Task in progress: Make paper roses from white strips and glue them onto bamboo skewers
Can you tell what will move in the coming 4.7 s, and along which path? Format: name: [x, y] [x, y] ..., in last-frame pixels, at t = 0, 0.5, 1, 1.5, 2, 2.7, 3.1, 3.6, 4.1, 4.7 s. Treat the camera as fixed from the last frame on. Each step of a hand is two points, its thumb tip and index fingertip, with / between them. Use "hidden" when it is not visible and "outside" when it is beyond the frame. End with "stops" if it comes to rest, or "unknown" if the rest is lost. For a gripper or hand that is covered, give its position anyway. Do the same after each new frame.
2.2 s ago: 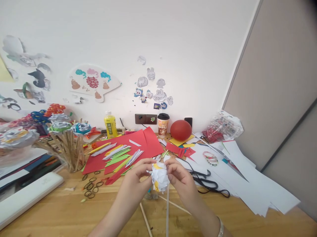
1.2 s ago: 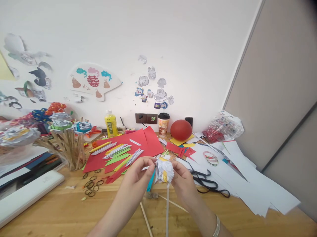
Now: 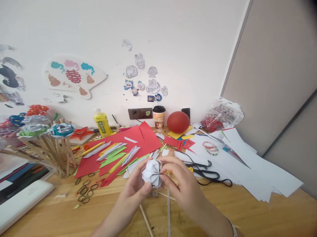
white and yellow paper rose: [152, 173] [152, 176] [151, 180] [151, 178] [151, 177] [151, 176] [149, 176] [146, 181] [146, 176] [148, 182]
left hand: [149, 179]/[150, 160] [144, 184]/[149, 161] [141, 188]/[148, 163] [143, 186]/[147, 162] [143, 187]/[148, 161] [142, 174]/[150, 160] [144, 169]/[152, 160] [144, 172]/[152, 161] [141, 166]/[151, 164] [146, 170]/[157, 171]
right hand: [165, 174]/[160, 175] [165, 176]/[159, 175] [163, 181]/[159, 178] [163, 183]/[159, 181] [163, 181]/[159, 182] [162, 178]/[158, 182] [158, 178]/[155, 177] [146, 170]/[142, 177] [169, 169]/[165, 155] [155, 187]/[148, 169]

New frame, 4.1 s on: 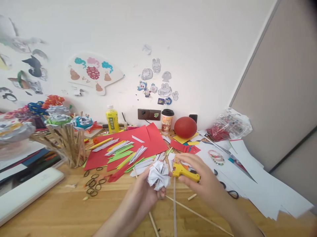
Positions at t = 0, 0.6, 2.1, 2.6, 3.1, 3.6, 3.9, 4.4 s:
white and yellow paper rose: [159, 176] [162, 182] [157, 175] [167, 171] [171, 186] [172, 189] [171, 186] [171, 187]
left hand: [154, 166]/[163, 164] [158, 170]/[170, 172] [152, 176]/[154, 162] [166, 184]/[157, 158] [175, 195]/[175, 166] [173, 196]/[178, 174] [176, 197]/[174, 167] [172, 191]/[176, 173]
right hand: [181, 172]/[178, 157] [168, 187]/[162, 169] [166, 175]/[162, 180] [172, 170]/[170, 171] [167, 182]/[164, 175] [167, 182]/[164, 177] [168, 181]/[164, 176] [165, 184]/[165, 177]

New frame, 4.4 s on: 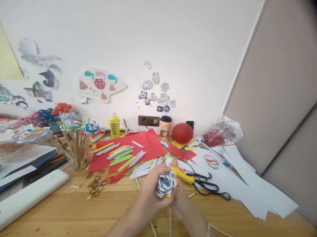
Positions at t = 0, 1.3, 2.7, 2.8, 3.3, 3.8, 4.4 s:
white and yellow paper rose: [166, 184] [142, 168] [143, 184] [144, 184] [144, 184] [136, 169] [136, 169]
yellow hot glue gun: [177, 171] [175, 170] [166, 189] [165, 189] hidden hidden [158, 196]
left hand: [168, 189]/[171, 172] [150, 170]/[146, 155] [146, 187]/[149, 171] [147, 188]/[150, 172] [147, 188]/[149, 172] [136, 163]/[140, 165] [133, 162]/[140, 165]
right hand: [162, 182]/[162, 176] [183, 177]/[177, 169] [168, 189]/[169, 191] [170, 189]/[169, 193] unknown

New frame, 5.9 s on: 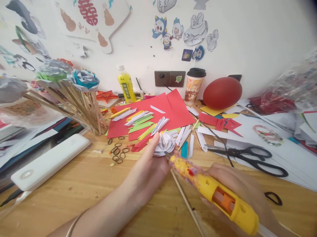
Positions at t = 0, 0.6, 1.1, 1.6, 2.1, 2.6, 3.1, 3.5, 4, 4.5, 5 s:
white and yellow paper rose: [164, 144] [164, 144] [163, 145] [158, 140] [168, 150] [176, 157] [176, 161] [179, 169] [187, 191] [189, 191] [178, 179]
yellow hot glue gun: [208, 187] [206, 184] [206, 179] [219, 170] [188, 161] [182, 166] [189, 155] [196, 148] [201, 149] [201, 151] [202, 152]
left hand: [160, 133]/[173, 138] [160, 134]/[171, 138] [162, 134]/[172, 137] [156, 133]/[165, 136] [178, 154]/[180, 142] [192, 165]/[185, 148] [194, 177]/[188, 151] [189, 186]/[189, 160] [197, 236]/[198, 187] [201, 236]/[200, 185] [177, 199]/[194, 156]
right hand: [202, 187]/[198, 181] [199, 187]/[194, 176] [199, 185]/[197, 180] [209, 172]/[205, 156] [191, 163]/[186, 154] [191, 169]/[180, 156] [195, 162]/[188, 152] [205, 156]/[201, 145] [204, 158]/[204, 143] [202, 160]/[204, 149] [199, 159]/[205, 149]

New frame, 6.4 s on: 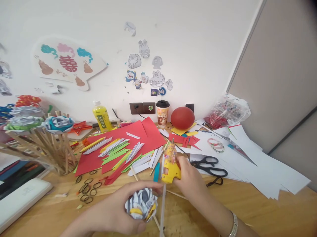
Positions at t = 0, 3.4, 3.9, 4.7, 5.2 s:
white and yellow paper rose: [142, 204] [141, 184] [137, 175] [135, 173] [133, 173]
yellow hot glue gun: [169, 167] [176, 171] [184, 166] [186, 168] [184, 169]
left hand: [138, 231]/[161, 186] [151, 189]/[150, 172] [147, 177]/[143, 167] [144, 175]/[142, 163] [142, 173]/[141, 163]
right hand: [175, 176]/[174, 165] [177, 172]/[176, 173] [177, 170]/[178, 181] [178, 174]/[177, 187] [178, 175]/[176, 188]

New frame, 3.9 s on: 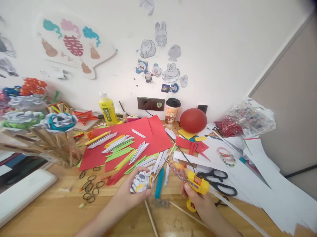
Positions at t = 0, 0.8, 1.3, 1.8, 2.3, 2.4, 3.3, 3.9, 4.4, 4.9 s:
white and yellow paper rose: [141, 183] [139, 183] [138, 182] [139, 180] [138, 178] [137, 177] [139, 188] [155, 206] [154, 206] [136, 186]
yellow hot glue gun: [192, 179] [195, 186] [194, 187] [193, 183] [193, 186] [194, 185] [192, 185] [176, 209] [178, 209] [178, 217]
left hand: [152, 188]/[147, 173] [149, 190]/[147, 170] [147, 186]/[145, 169] [148, 184]/[145, 169] [147, 180]/[144, 167] [146, 178]/[143, 166] [151, 195]/[146, 175] [158, 194]/[163, 196] [158, 195]/[166, 199] [138, 174]/[141, 179]
right hand: [184, 184]/[183, 194] [187, 193]/[182, 203] [187, 195]/[181, 205] [184, 193]/[178, 193] [190, 191]/[189, 203] [191, 192]/[188, 203] [178, 193]/[178, 176] [159, 212]/[161, 193] [160, 211]/[166, 203] outside/[168, 217]

